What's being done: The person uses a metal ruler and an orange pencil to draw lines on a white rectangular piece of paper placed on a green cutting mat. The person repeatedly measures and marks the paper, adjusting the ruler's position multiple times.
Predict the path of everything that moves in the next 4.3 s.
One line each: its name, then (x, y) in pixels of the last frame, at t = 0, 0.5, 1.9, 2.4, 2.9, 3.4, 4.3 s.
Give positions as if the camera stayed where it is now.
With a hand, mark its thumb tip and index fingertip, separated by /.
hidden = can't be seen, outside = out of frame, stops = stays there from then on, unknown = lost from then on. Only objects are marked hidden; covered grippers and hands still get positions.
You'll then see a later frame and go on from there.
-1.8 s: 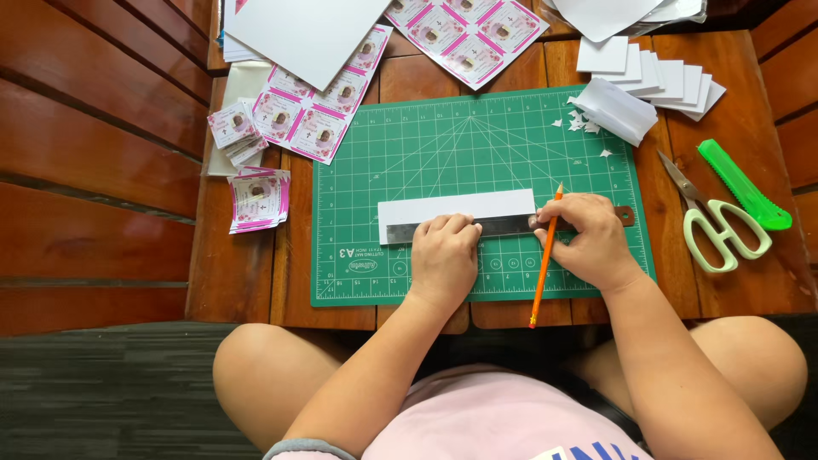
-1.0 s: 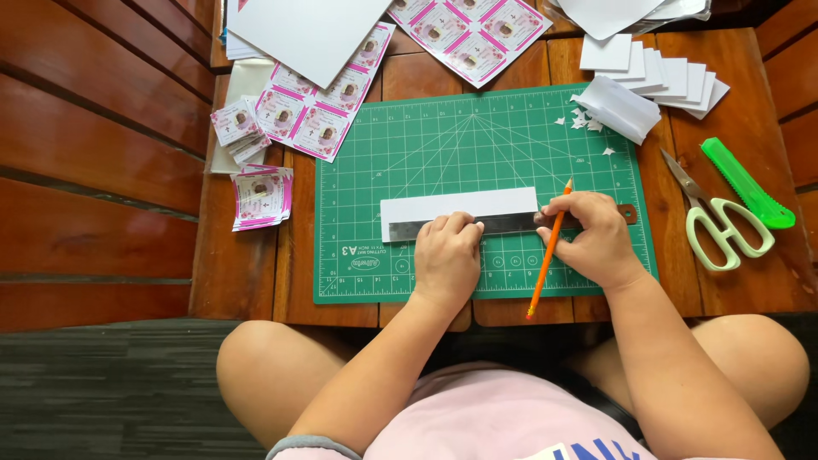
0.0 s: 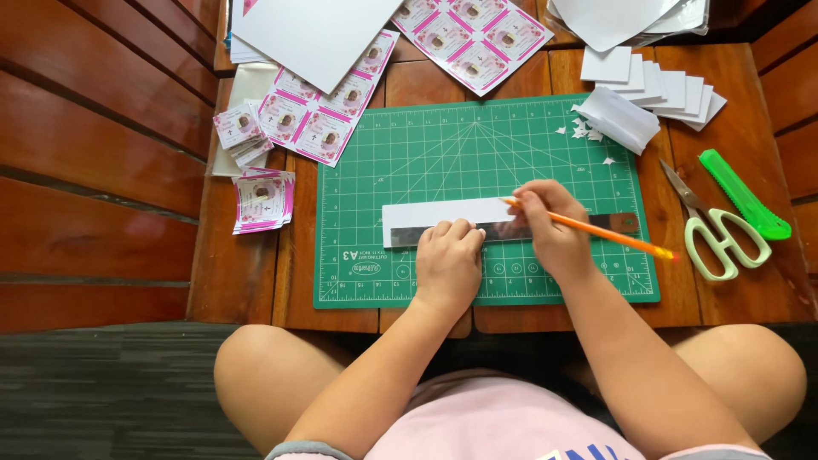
orange pencil: (587, 227) (568, 188) (561, 190) (617, 218) (594, 262) (588, 265) (597, 266)
right hand: (523, 192)/(510, 192) (515, 189)/(523, 214) (513, 191)/(519, 215) (547, 183)/(534, 209) (553, 244)/(561, 229) (548, 241)/(558, 233) (556, 243)/(563, 234)

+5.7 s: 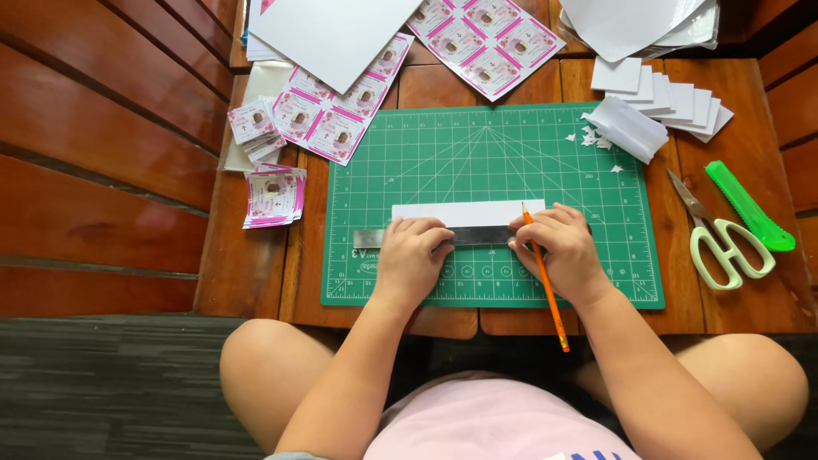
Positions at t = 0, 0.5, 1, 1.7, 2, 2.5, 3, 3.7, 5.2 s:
orange pencil: (544, 277) (548, 278) (549, 277) (564, 280) (563, 279) stops
right hand: (516, 245)/(521, 246) (514, 245)/(521, 244) (517, 240)/(523, 241) (536, 245)/(542, 243) (536, 244)/(541, 242) stops

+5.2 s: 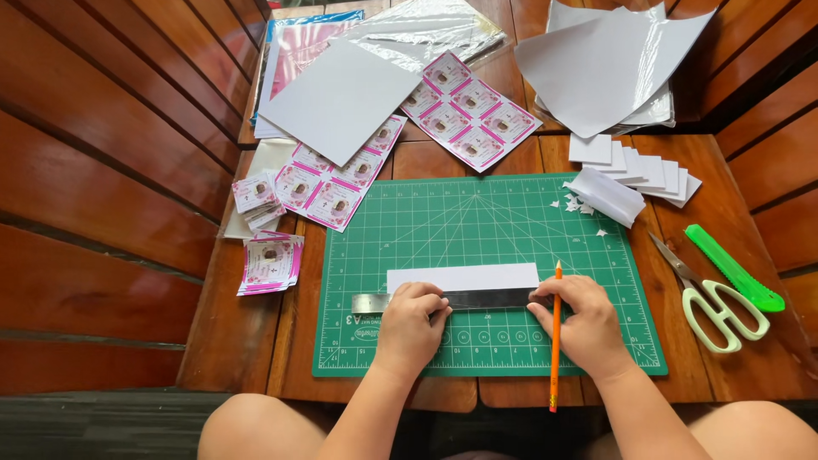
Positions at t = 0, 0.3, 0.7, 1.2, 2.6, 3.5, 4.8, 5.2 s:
metal ruler: (470, 299) (470, 300) (469, 300) (469, 299) (467, 299) (466, 299) (461, 304) (419, 305)
orange pencil: (556, 335) (554, 334) (553, 335) (552, 334) (523, 273) (507, 273) (599, 353) (545, 352)
left hand: (447, 309)/(446, 309) (447, 309)/(446, 308) (448, 309)/(447, 309) (447, 308)/(445, 312) (448, 307)/(445, 311) (448, 307)/(444, 311) (433, 318)/(432, 311) (394, 324)/(393, 307)
right hand: (530, 306)/(535, 297) (531, 305)/(535, 295) (531, 306)/(536, 297) (530, 307)/(533, 297) (462, 261)/(476, 289) (460, 263)/(474, 290) (562, 316)/(568, 311) (508, 313)/(517, 310)

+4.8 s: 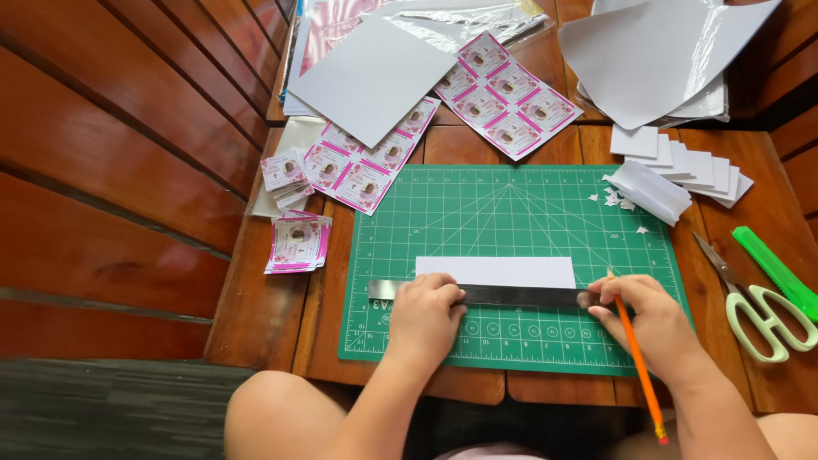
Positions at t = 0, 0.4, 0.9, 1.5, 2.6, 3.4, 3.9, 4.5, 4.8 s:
metal ruler: (492, 295) (448, 294) (450, 291) (455, 292) stops
orange pencil: (636, 354) (579, 349) (530, 345) (529, 344) stops
left hand: (462, 308)/(461, 301) (421, 311)/(421, 294) (427, 302)/(425, 289) (438, 302)/(434, 286) (437, 302)/(436, 288) (435, 300)/(434, 287) (432, 303)/(429, 288) (431, 300)/(429, 294) (433, 297)/(432, 295)
right hand: (597, 313)/(604, 309) (541, 307)/(552, 305) (500, 300)/(506, 301) (502, 302)/(509, 300) (504, 297)/(506, 297) (500, 297)/(502, 297) stops

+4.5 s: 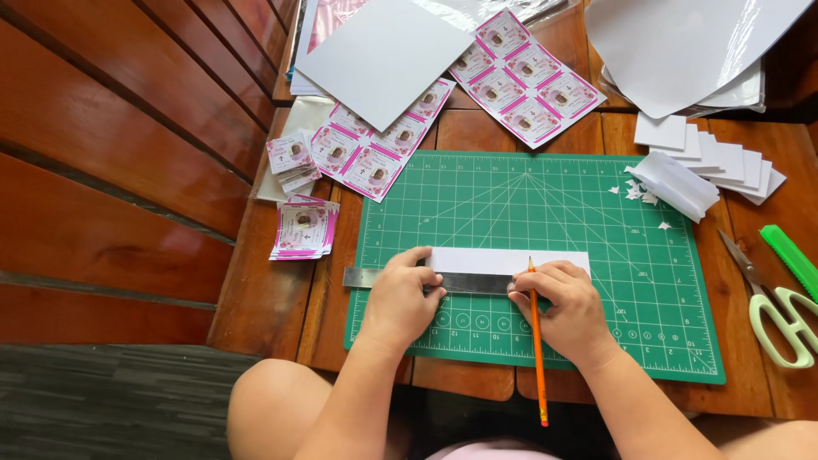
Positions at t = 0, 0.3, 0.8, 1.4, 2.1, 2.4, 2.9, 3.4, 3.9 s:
metal ruler: (468, 282) (468, 283) (467, 282) (468, 282) (467, 283) (468, 283) (469, 283) (467, 285) (495, 287)
orange pencil: (537, 340) (536, 340) (538, 341) (517, 240) (502, 237) (504, 238) (507, 235) (552, 325) (581, 350)
left hand: (440, 292)/(438, 285) (443, 289)/(441, 286) (444, 285)/(443, 290) (445, 281)/(444, 291) (442, 284)/(443, 294) (442, 285)/(444, 292) (443, 286)/(445, 289) (444, 290)/(443, 291) (448, 278)/(423, 231)
right hand: (514, 292)/(514, 291) (515, 292)/(512, 290) (511, 294)/(513, 289) (454, 236)/(469, 264) (459, 241)/(469, 267) (460, 242)/(470, 267) (461, 239)/(472, 264) (521, 289)/(535, 279) (559, 309)/(566, 304)

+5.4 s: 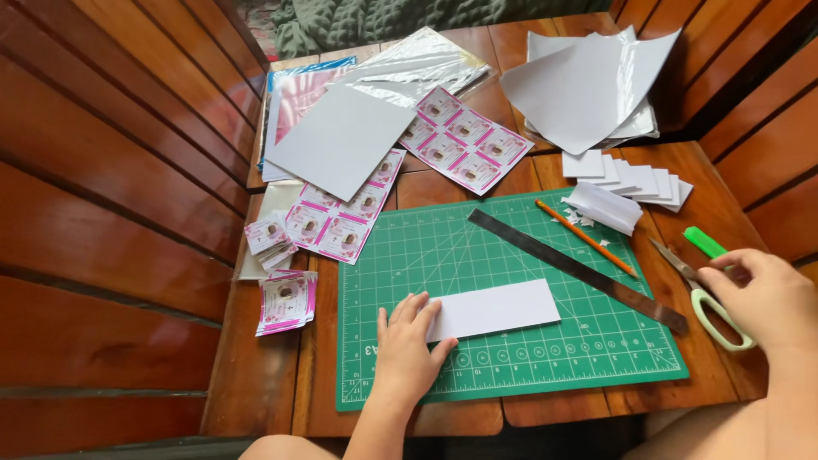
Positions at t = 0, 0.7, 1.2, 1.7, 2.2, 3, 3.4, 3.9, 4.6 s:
metal ruler: (575, 268) (553, 261) (521, 277) (483, 296) (488, 302) (483, 306) (483, 307) (495, 294) (520, 316)
white rectangular paper strip: (489, 310) (473, 310) (478, 304) (468, 304) (466, 302) (468, 299) (468, 299) (466, 299) (505, 328)
left hand: (452, 342)/(439, 303) (481, 348)/(469, 303) (486, 324)/(471, 293) (482, 317)/(470, 275) (494, 310)/(473, 276) (490, 310)/(471, 280) (491, 310)/(473, 282) (490, 325)/(453, 279) (477, 328)/(455, 290)
right hand: (706, 273)/(714, 271) (624, 313)/(626, 299) (563, 343)/(555, 327) (523, 359)/(512, 326) (519, 382)/(523, 332) (522, 391)/(522, 339) (521, 389)/(520, 338) (543, 365)/(536, 319) (607, 347)/(576, 312)

